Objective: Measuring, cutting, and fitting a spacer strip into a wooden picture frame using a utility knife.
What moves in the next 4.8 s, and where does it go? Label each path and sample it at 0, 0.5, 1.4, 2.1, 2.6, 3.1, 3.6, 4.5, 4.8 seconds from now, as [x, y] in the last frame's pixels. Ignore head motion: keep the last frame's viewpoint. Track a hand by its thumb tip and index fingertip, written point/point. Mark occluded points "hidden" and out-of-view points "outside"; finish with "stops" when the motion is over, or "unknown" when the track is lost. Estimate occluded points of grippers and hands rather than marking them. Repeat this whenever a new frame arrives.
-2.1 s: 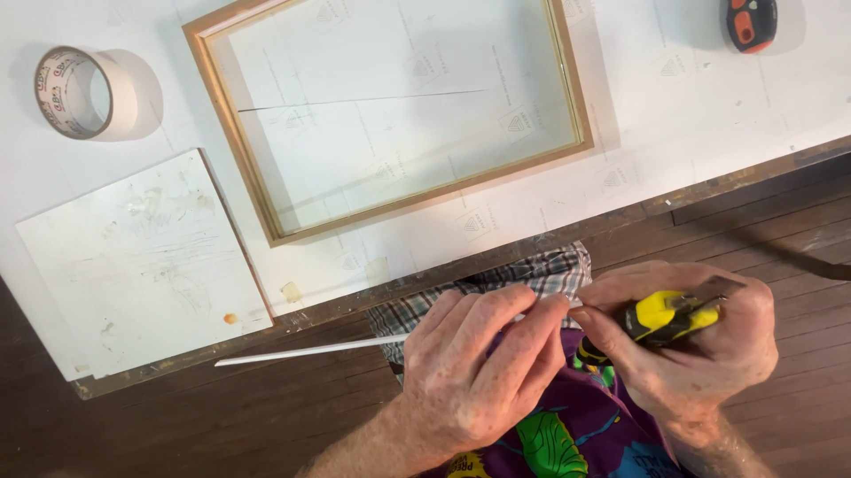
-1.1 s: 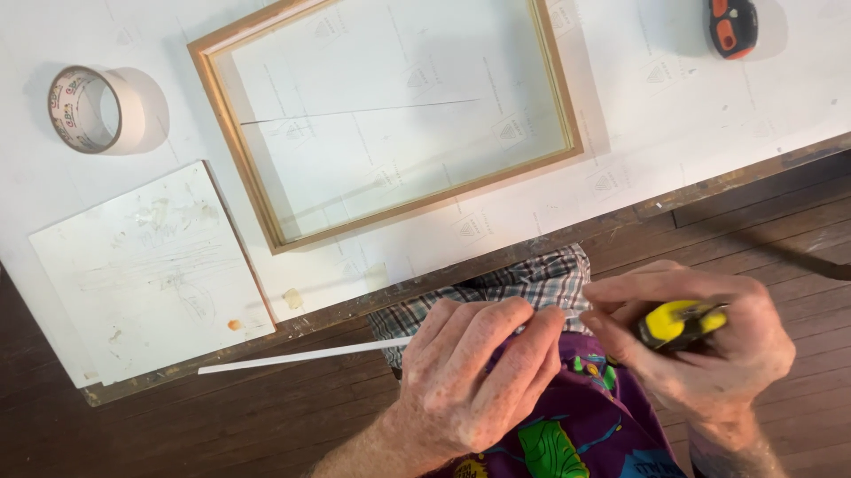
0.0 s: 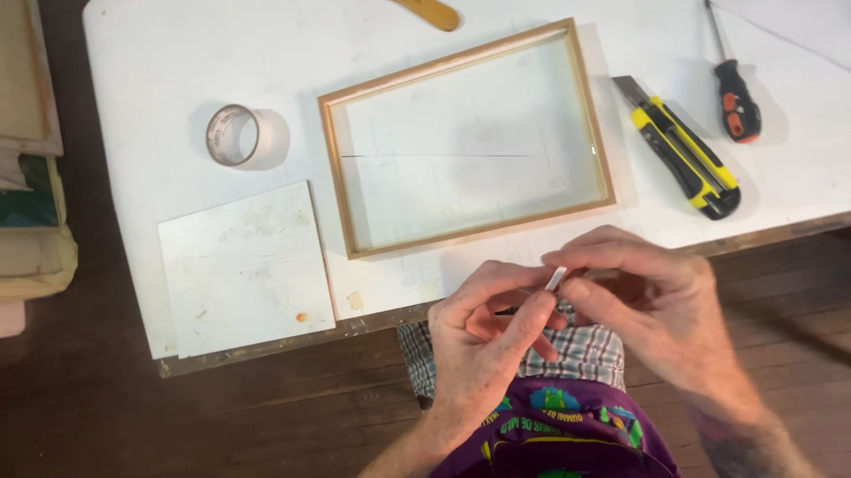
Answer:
thin white spacer strip: [545, 292] [552, 307] [544, 296] [543, 304] [545, 299] [489, 316] [419, 235] [533, 282] [524, 279]
left hand: [551, 303]/[552, 278] [546, 323]/[551, 305] [537, 315]/[541, 299] [539, 321]/[543, 305] [536, 318]/[541, 301] [497, 252]/[505, 235] [270, 216]/[244, 206] [524, 298]/[528, 274] [515, 300]/[518, 273]
right hand: [570, 289]/[555, 261] [569, 291]/[557, 296] [555, 291]/[537, 284] [548, 293]/[543, 285] [578, 285]/[545, 290] [544, 283]/[528, 236] [580, 276]/[580, 272] [543, 249]/[538, 248] [549, 238]/[529, 249]

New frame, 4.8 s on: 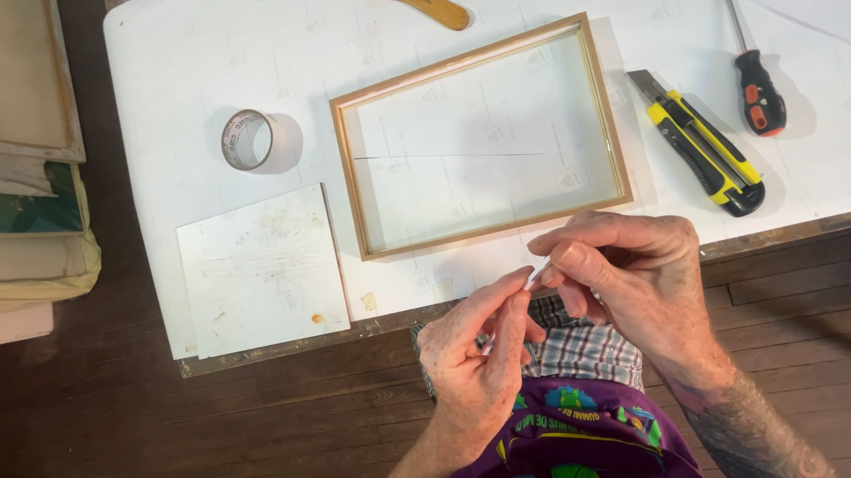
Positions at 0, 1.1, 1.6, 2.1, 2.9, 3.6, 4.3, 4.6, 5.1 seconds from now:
thin white spacer strip: [531, 281] [525, 241] [522, 222] [514, 311] [541, 255] [537, 266] [537, 267] [523, 343] [529, 356]
left hand: [522, 302]/[525, 276] [521, 264]/[523, 235] [523, 255]/[526, 229] [527, 256]/[525, 228] [536, 282]/[531, 252] [531, 277]/[532, 255] [536, 280]/[532, 253] [538, 295]/[532, 274] [540, 305]/[546, 288]
right hand: [556, 241]/[535, 251] [529, 226]/[535, 209] [519, 226]/[533, 205] [523, 230]/[535, 222] [535, 268]/[555, 253] [550, 242]/[543, 249] [556, 240]/[543, 248] [559, 246]/[552, 245] [568, 243]/[564, 247]

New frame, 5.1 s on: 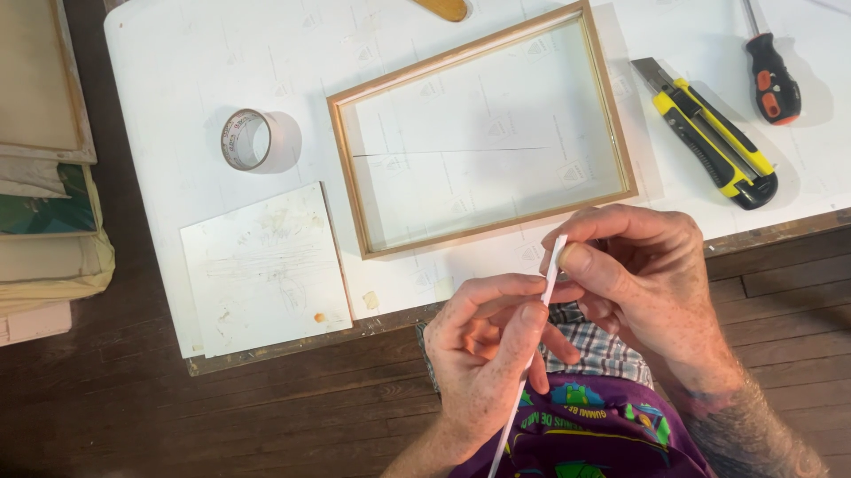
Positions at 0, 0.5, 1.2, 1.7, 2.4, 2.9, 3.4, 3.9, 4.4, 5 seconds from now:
thin white spacer strip: [527, 361] [523, 350] [537, 282] [536, 272] [547, 290] [546, 282] [545, 286] [544, 286] [541, 281] [539, 280]
left hand: [537, 310]/[543, 292] [529, 298]/[536, 275] [530, 301]/[529, 264] [533, 298]/[523, 270] [537, 312]/[538, 289] [536, 304]/[533, 277] [534, 304]/[531, 281] [533, 310]/[533, 283] [530, 309]/[530, 278] [529, 302]/[526, 276]
right hand: [567, 245]/[563, 248] [545, 263]/[551, 253] [548, 255]/[558, 232] [541, 252]/[553, 246] [541, 308]/[561, 292] [539, 297]/[560, 285] [537, 297]/[562, 288] [532, 302]/[565, 284] [529, 298]/[560, 285] [544, 278]/[556, 274]

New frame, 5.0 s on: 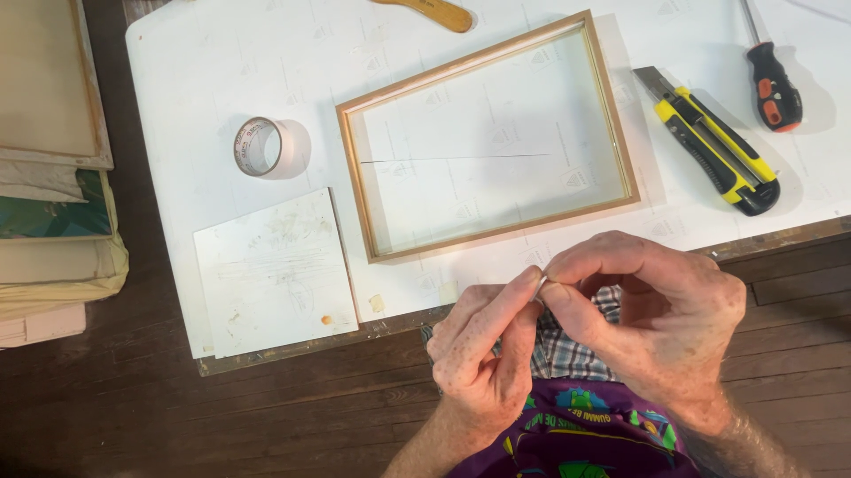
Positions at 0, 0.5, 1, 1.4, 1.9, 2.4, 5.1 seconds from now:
thin white spacer strip: [541, 283] [549, 274] [498, 344] [509, 345] [538, 281] [541, 267] [561, 237]
left hand: [532, 304]/[528, 278] [532, 296]/[534, 269] [515, 279]/[518, 248] [521, 290]/[529, 264] [532, 301]/[535, 272] [539, 289]/[536, 260] [519, 260]/[527, 254]
right hand: [546, 280]/[558, 276] [562, 267]/[564, 267] [542, 275]/[551, 268] [553, 256]/[558, 257] [563, 256]/[563, 268] [559, 250]/[565, 256] unknown

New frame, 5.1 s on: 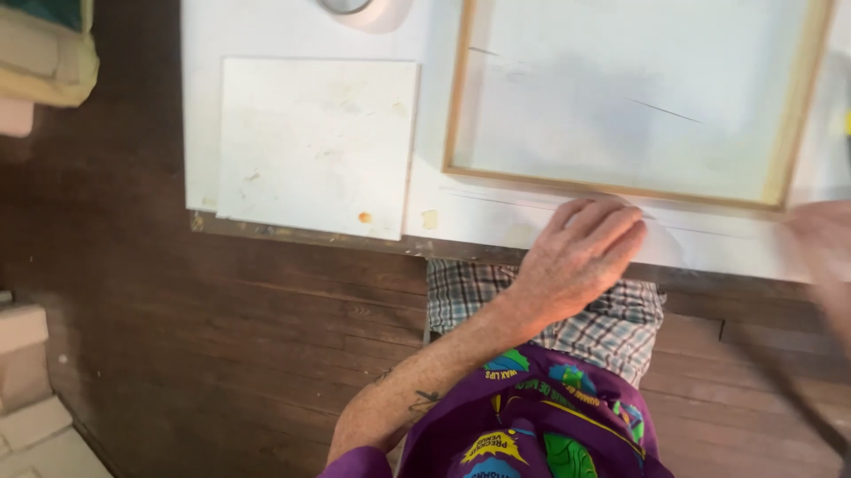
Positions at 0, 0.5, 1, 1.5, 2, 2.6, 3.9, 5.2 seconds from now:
yellow and black utility knife: [846, 125] [759, 186] [695, 232] [529, 242] [542, 240] [549, 252] [543, 252] [565, 255]
thin white spacer strip: [652, 218] [591, 210] stops
left hand: [631, 228]/[645, 225] [594, 261]/[597, 254] [397, 264]/[380, 257] [383, 254]/[373, 246] [377, 255]/[374, 242] [382, 251]/[378, 240] stops

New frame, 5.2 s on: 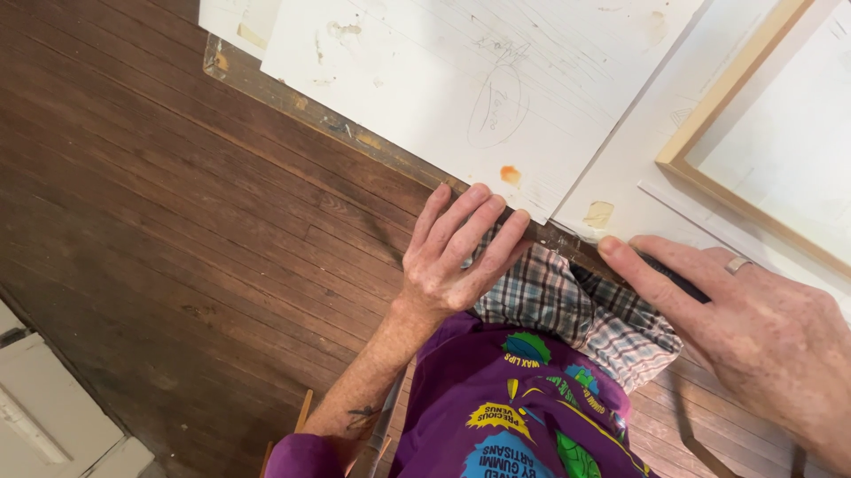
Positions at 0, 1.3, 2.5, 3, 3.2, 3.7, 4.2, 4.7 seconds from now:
yellow and black utility knife: [658, 272] [628, 271] stops
left hand: [529, 233]/[525, 217] [540, 239]/[556, 230] [546, 237]/[556, 227] [539, 236]/[555, 226] [533, 238]/[554, 226] [540, 242]/[537, 223] stops
right hand: [709, 284]/[614, 243] [618, 297]/[594, 216] [620, 299]/[584, 219] [618, 297]/[584, 216] [617, 301]/[583, 216] [614, 297]/[582, 213] [618, 301]/[588, 214] [615, 297]/[581, 214]

